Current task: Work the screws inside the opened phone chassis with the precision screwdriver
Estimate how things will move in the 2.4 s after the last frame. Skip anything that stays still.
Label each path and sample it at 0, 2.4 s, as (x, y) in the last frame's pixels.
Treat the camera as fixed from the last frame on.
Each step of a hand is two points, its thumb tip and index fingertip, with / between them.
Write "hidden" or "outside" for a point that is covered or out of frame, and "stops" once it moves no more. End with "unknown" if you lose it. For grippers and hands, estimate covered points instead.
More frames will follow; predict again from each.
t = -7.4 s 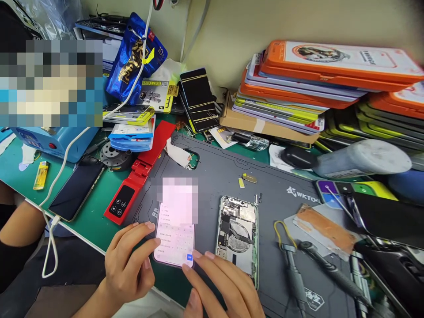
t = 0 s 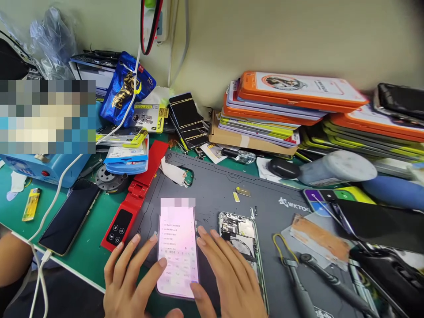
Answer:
left hand: (177, 306)/(162, 263) (168, 279)/(158, 251)
right hand: (194, 276)/(197, 239) (320, 309)/(323, 275)

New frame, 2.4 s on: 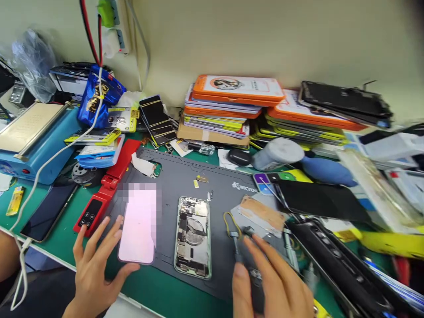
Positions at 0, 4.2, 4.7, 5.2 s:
gray precision screwdriver: (238, 254) hidden hidden (258, 282)
left hand: (135, 257)/(123, 232) (151, 228)/(128, 190) (150, 203)/(139, 175) (151, 202)/(132, 173)

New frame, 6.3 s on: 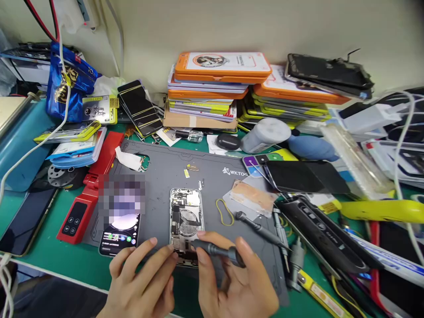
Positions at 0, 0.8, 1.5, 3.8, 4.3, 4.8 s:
gray precision screwdriver: (220, 252) (208, 243) (215, 231) (222, 161) (219, 237) (221, 243)
left hand: (165, 270)/(177, 257) (132, 247)/(139, 232) (118, 281)/(133, 277) unknown
right hand: (203, 253)/(233, 241) (189, 235)/(197, 229) (207, 230)/(228, 213) (218, 161)/(231, 159) (227, 238)/(234, 211) (232, 240)/(235, 215)

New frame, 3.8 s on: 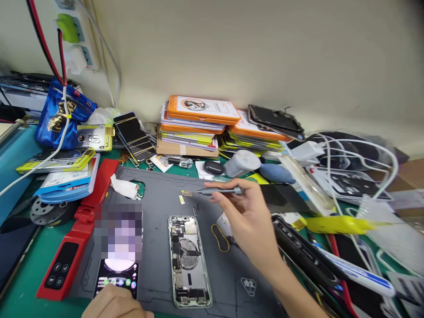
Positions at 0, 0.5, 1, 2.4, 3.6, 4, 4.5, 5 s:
gray precision screwdriver: (217, 192) (225, 271) (228, 278) (224, 281) (221, 283) (220, 283) (220, 283) (217, 281)
right hand: (215, 193)/(225, 189) (234, 272)/(235, 241) (238, 273)/(236, 245) (229, 282)/(230, 249) (230, 279)/(227, 250) (227, 278)/(222, 247) (225, 276)/(223, 252) (220, 272)/(217, 248)

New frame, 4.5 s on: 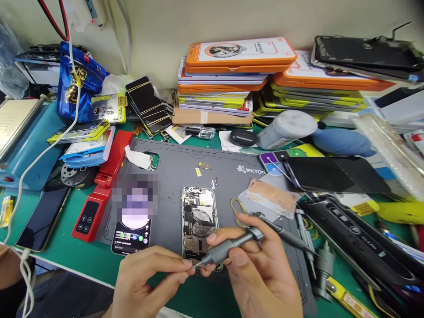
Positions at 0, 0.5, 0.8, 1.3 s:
left hand: (184, 269)/(194, 268) (186, 273)/(194, 272) (185, 276)/(191, 274) (185, 282)/(197, 277)
right hand: (235, 242)/(237, 220) (230, 238)/(231, 216) (229, 240)/(232, 217) (232, 240)/(229, 215)

